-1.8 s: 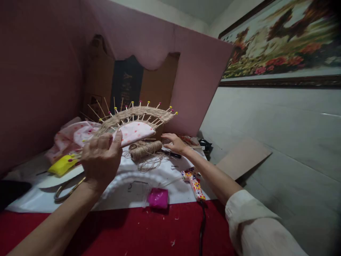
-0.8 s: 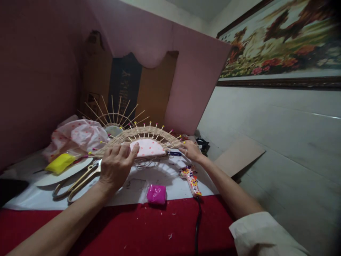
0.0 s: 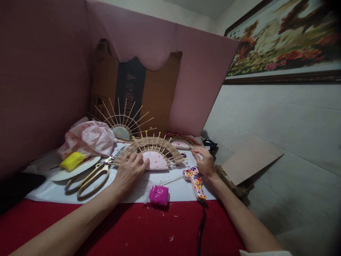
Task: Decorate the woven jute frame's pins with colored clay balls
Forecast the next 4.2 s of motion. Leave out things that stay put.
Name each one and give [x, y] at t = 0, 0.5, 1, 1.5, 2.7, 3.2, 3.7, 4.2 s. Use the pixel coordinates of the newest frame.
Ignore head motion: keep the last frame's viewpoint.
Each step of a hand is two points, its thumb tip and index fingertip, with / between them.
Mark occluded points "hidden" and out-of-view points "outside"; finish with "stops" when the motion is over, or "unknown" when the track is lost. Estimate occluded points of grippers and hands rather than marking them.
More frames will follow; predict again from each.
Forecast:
plastic bag of magenta clay: [159, 195] [159, 195] [158, 196] [164, 180] stops
left hand: [141, 165]/[149, 161] [146, 166]/[144, 166] [152, 175]/[154, 176] [156, 171]/[156, 174] [159, 176]/[157, 181] stops
right hand: [193, 151]/[191, 152] [173, 163]/[171, 164] [153, 209]/[157, 195] [163, 185]/[160, 174] [163, 189]/[160, 175] [164, 189]/[161, 173] [162, 188]/[161, 173] [166, 188]/[160, 174]

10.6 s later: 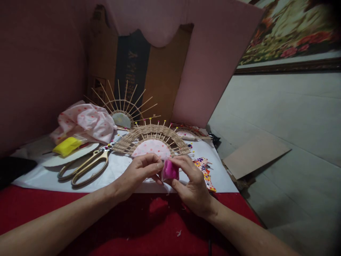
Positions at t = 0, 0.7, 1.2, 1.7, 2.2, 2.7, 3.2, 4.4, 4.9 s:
plastic bag of magenta clay: [170, 170] [171, 170] [171, 170] [166, 158] [165, 162] [158, 162] [159, 165] [162, 171] [162, 172]
left hand: [164, 165]/[162, 172] [163, 166]/[160, 173] [164, 170]/[159, 177] [163, 173]/[163, 180] [159, 175]/[159, 182] [161, 173]/[158, 181] [165, 177]/[161, 187] [164, 175]/[167, 174] [167, 178]/[166, 178]
right hand: [168, 177]/[167, 161] [171, 176]/[167, 161] [172, 175]/[166, 159] [168, 174]/[165, 181] [174, 174]/[172, 184] [170, 175]/[162, 172] [171, 171]/[163, 168] [169, 175]/[165, 169] [170, 176]/[166, 175]

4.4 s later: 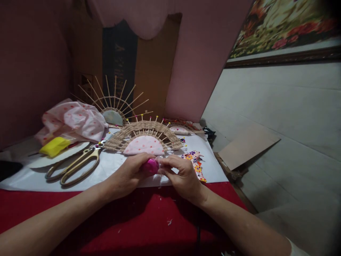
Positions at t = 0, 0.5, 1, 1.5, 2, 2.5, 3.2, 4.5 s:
plastic bag of magenta clay: [152, 166] [152, 167] [151, 168] [151, 171] [151, 171] [151, 177] [151, 172] [149, 166]
small piece of magenta clay: hidden hidden hidden hidden hidden hidden [162, 172] [168, 157]
left hand: [154, 170]/[157, 169] [157, 172]/[156, 173] [155, 177]/[157, 173] [156, 182]/[155, 180] [159, 182]/[160, 180] [156, 186]/[156, 186] [153, 183]/[154, 181] [158, 172]/[153, 175]
right hand: [158, 169]/[154, 163] [160, 170]/[156, 169] [160, 172]/[157, 173] [161, 168]/[159, 170] [160, 172]/[155, 169] [161, 177]/[158, 180] [161, 172]/[154, 173] [170, 154]/[168, 150]

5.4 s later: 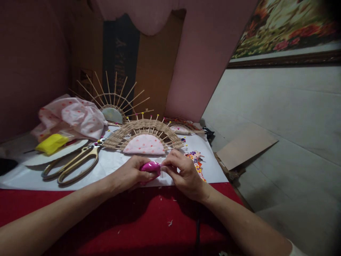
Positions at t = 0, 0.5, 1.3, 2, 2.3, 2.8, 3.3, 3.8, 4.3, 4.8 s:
left hand: [159, 177]/[157, 177] [158, 170]/[152, 173] [158, 167]/[154, 168] [152, 155]/[157, 167] [156, 159]/[157, 171] [156, 157]/[159, 167] [158, 158]/[159, 168] [158, 160]/[157, 173] [157, 157]/[155, 168] [160, 159]/[160, 166]
right hand: [163, 167]/[161, 171] [174, 152]/[171, 145] [164, 166]/[158, 157] [161, 172]/[155, 156] [157, 179]/[150, 163] [161, 171]/[157, 160] [161, 169]/[158, 156] [158, 175]/[149, 163] [159, 172]/[156, 155] [164, 170]/[158, 162]

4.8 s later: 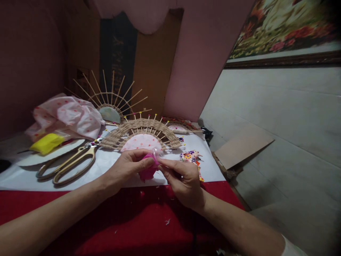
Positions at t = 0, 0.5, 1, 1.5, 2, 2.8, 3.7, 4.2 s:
plastic bag of magenta clay: [149, 167] [150, 169] [147, 172] [148, 176] [149, 179] [148, 179] [151, 176] [151, 178]
left hand: [157, 158]/[157, 166] [157, 163]/[155, 160] [156, 158]/[155, 161] [157, 162]/[157, 165] [160, 167]/[157, 167] [158, 165]/[156, 168] [155, 161]/[154, 165] [157, 165]/[154, 165]
right hand: [161, 169]/[155, 161] [161, 163]/[161, 166] [160, 165]/[159, 163] [159, 164]/[159, 166] [158, 167]/[158, 170] [159, 165]/[158, 170] [161, 163]/[162, 166] [160, 165]/[163, 170]

